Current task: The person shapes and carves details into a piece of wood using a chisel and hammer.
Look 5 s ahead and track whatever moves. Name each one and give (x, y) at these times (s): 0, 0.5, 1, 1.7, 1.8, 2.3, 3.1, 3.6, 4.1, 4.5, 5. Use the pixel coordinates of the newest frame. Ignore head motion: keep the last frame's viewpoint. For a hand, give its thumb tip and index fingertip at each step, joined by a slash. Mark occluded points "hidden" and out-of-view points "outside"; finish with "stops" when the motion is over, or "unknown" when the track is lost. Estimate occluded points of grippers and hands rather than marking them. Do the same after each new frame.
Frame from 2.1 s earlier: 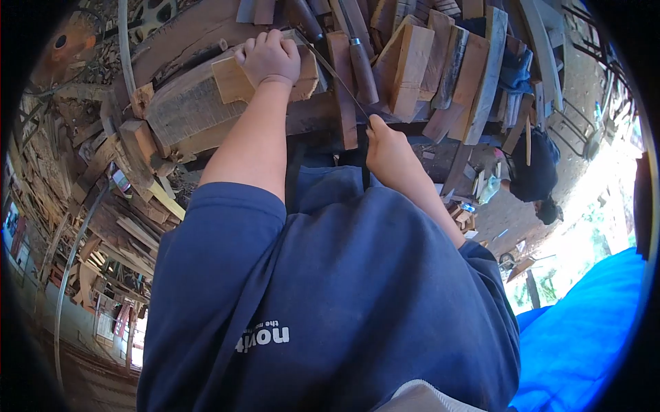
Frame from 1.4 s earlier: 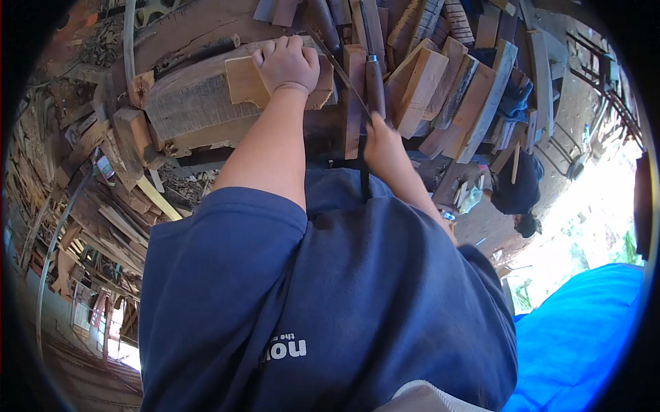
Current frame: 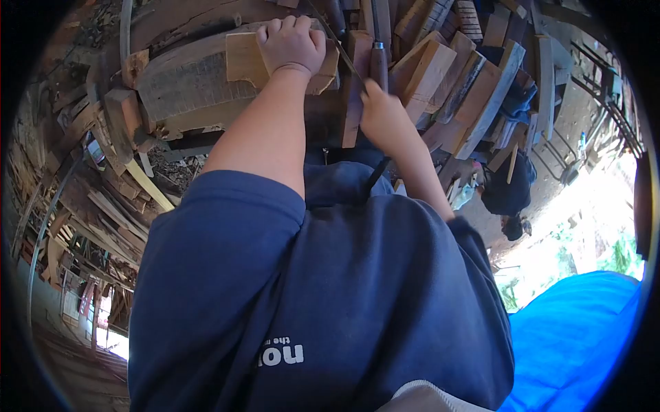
narrow-bladed hand saw: (348, 62) (340, 48) (339, 44) (364, 91) (362, 94) (355, 72) (368, 51) (354, 53) (341, 54) (339, 47) (339, 48)
right hand: (366, 99)/(367, 95) (353, 75)/(356, 73) (349, 73)/(351, 70) (382, 141)/(383, 133) (378, 143)/(379, 135) (374, 107)/(372, 95) (414, 76)/(391, 59) (435, 56)/(432, 41) (347, 42)/(355, 44) (348, 61)/(353, 59) (344, 64)/(350, 65)

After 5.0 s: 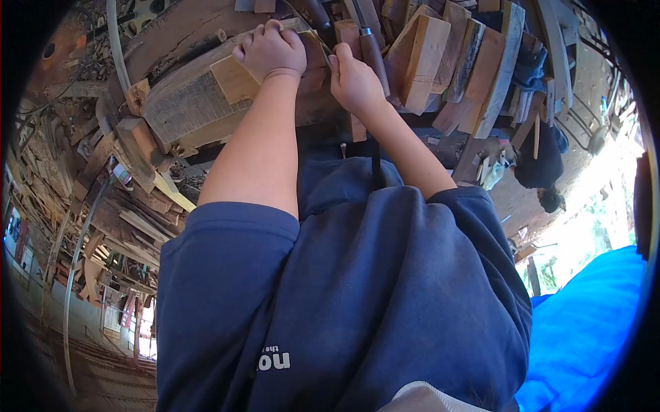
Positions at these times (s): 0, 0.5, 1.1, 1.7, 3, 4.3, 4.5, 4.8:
narrow-bladed hand saw: (322, 43) (323, 45) (347, 79) (411, 120) (369, 138) (290, 106) (298, 108) (264, 79)
light notched wooden block: (268, 68) (268, 68) (268, 68) (268, 68) (252, 77) (236, 80) stops
left hand: (285, 31)/(278, 26) (285, 31)/(279, 25) (290, 30)/(286, 27) (290, 28)/(286, 30) (309, 78)/(268, 48) (252, 50)/(244, 50) stops
right hand: (331, 59)/(338, 58) (332, 62)/(336, 59) (364, 115)/(366, 109) (411, 157)/(412, 150) (351, 122)/(357, 119) (314, 121)/(314, 114) (333, 130)/(336, 124) (303, 91)/(303, 85)

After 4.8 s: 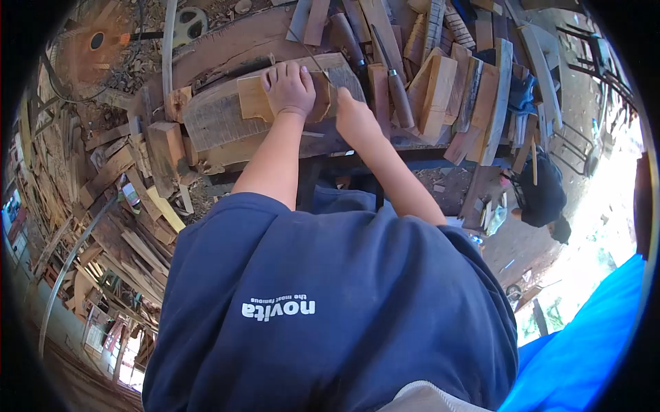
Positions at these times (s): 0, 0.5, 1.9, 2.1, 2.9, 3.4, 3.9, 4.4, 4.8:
narrow-bladed hand saw: (330, 81) (329, 90) (358, 96) (345, 76) (325, 59) stops
right hand: (345, 110)/(344, 105) (353, 122)/(352, 113) (374, 115)/(382, 107) (364, 107)/(374, 95) (327, 68)/(319, 64) (326, 73)/(315, 71) (332, 66)/(323, 65) stops

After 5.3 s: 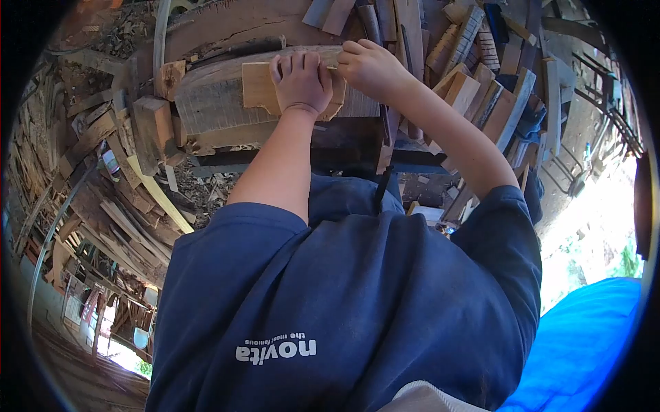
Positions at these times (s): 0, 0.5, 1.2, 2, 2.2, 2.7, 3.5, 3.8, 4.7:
narrow-bladed hand saw: (384, 109) (384, 109) (366, 89) (361, 111) (360, 112) (369, 138) (372, 146) (374, 152) (378, 190)
left hand: (324, 65)/(316, 59) (321, 64)/(315, 60) (321, 64)/(314, 61) (323, 66)/(315, 60) (323, 65)/(315, 60) (324, 69)/(315, 66) (325, 124)/(323, 65) (321, 125)/(323, 60) (312, 127)/(318, 61)
right hand: (352, 75)/(351, 74) (383, 44)/(390, 46) (377, 118)/(386, 110) (372, 152)/(376, 142) (371, 150)/(375, 141) (363, 159)/(368, 151) (354, 155)/(358, 147) (356, 178)/(361, 170) (351, 177)/(355, 168)

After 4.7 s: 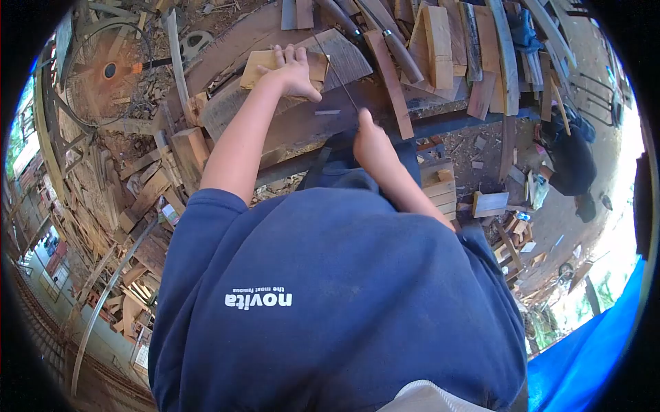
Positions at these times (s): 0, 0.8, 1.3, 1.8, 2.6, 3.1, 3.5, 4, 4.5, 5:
narrow-bladed hand saw: (343, 85) (392, 85) (360, 46) (313, 49) (435, 50) hidden hidden hidden hidden hidden
light notched wooden block: (285, 72) (286, 72) (287, 103) (261, 100) (283, 81) stops
chisel with brown wooden handle: (390, 38) (390, 38) (390, 38) (390, 38) (390, 38) (392, 36) (345, 61) (322, 74) (304, 64) (302, 67)
left hand: (312, 99)/(297, 47) (326, 94)/(297, 46) (332, 147)/(291, 85) (318, 141)/(295, 104) (332, 85)/(300, 49) (327, 79)/(296, 47) unknown
right hand: (360, 130)/(360, 119) (398, 127)/(405, 119) (363, 118)/(375, 97) (324, 132)/(329, 120) (443, 87)/(451, 73) (402, 70)/(416, 55) (363, 59)/(368, 52) (296, 72)/(308, 60) (277, 77)/(289, 60) (277, 84)/(285, 67)

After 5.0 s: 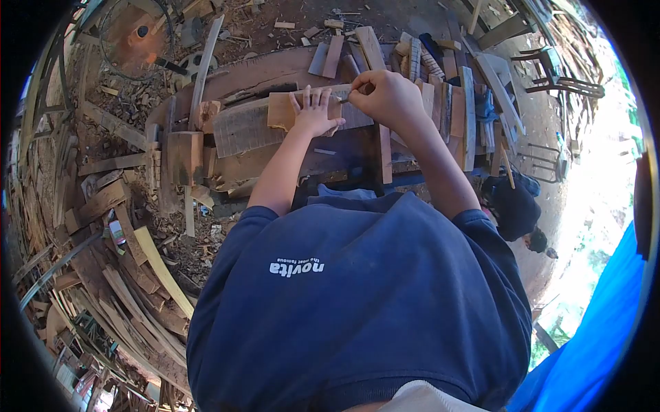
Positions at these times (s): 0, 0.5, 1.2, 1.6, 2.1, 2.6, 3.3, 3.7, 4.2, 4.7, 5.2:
chisel with brown wooden handle: (354, 97) (360, 93) (358, 86) (355, 88) (357, 92) (348, 110) (350, 109) (358, 81) (357, 73) (371, 71) (374, 73)
right hand: (356, 96)/(357, 89) (364, 91)/(366, 84) (362, 90)/(359, 84) (358, 92)/(355, 86) (366, 99)/(359, 94) (361, 139)/(366, 135) (368, 132)/(371, 129) (370, 82)/(365, 79) (361, 67)/(361, 47) (365, 72)/(359, 59) (377, 95)/(393, 79)

